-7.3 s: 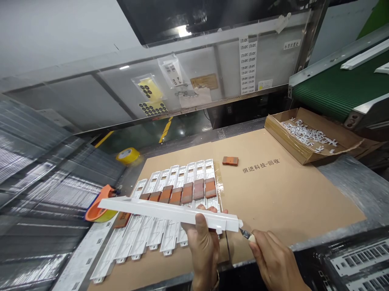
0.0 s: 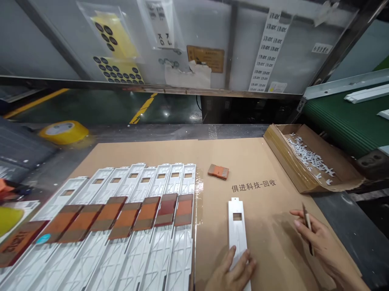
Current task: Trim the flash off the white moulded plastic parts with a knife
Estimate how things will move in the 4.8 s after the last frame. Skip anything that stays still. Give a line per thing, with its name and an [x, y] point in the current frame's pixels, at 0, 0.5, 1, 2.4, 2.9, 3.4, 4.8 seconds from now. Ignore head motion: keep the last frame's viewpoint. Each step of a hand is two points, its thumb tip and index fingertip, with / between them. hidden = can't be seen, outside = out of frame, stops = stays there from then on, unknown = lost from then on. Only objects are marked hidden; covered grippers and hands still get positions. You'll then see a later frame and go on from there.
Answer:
long white plastic panel with one square hole: [239, 251] [334, 263] [238, 245] outside [170, 287] [162, 268] outside
trimming knife with cream handle: [308, 227] [372, 278] [258, 232] [283, 234] stops
brown and orange block: [218, 171] [218, 171] [218, 171] [218, 171] [215, 172] [209, 225] outside
left hand: [255, 281]/[258, 266] [305, 286]/[303, 247] [235, 264]/[233, 238] unknown
right hand: [295, 221]/[292, 214] [367, 244]/[345, 233] [262, 238]/[254, 226] [241, 281]/[219, 256] [218, 182]/[212, 167] [203, 237]/[213, 197] outside/[231, 274]

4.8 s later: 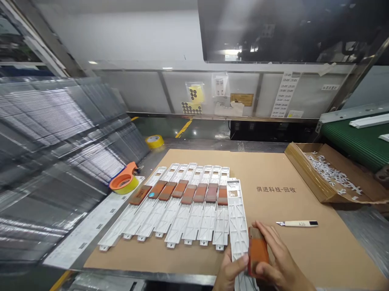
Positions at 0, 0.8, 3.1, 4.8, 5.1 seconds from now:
long white plastic panel with one square hole: [239, 238] [245, 232] [235, 195] [234, 206] [234, 206]
brown and orange block: [258, 251] [247, 248] [235, 190] stops
left hand: [247, 256]/[245, 235] [233, 244]/[246, 229] [241, 206]/[239, 193] unknown
right hand: [257, 271]/[258, 223] [252, 261]/[246, 224] unknown

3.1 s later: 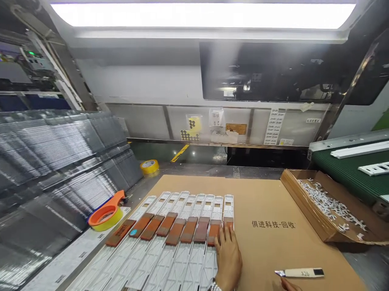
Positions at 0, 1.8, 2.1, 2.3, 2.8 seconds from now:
long white plastic panel with one square hole: [228, 233] [227, 249] stops
white ladder-like plastic frame: [376, 168] hidden hidden outside outside

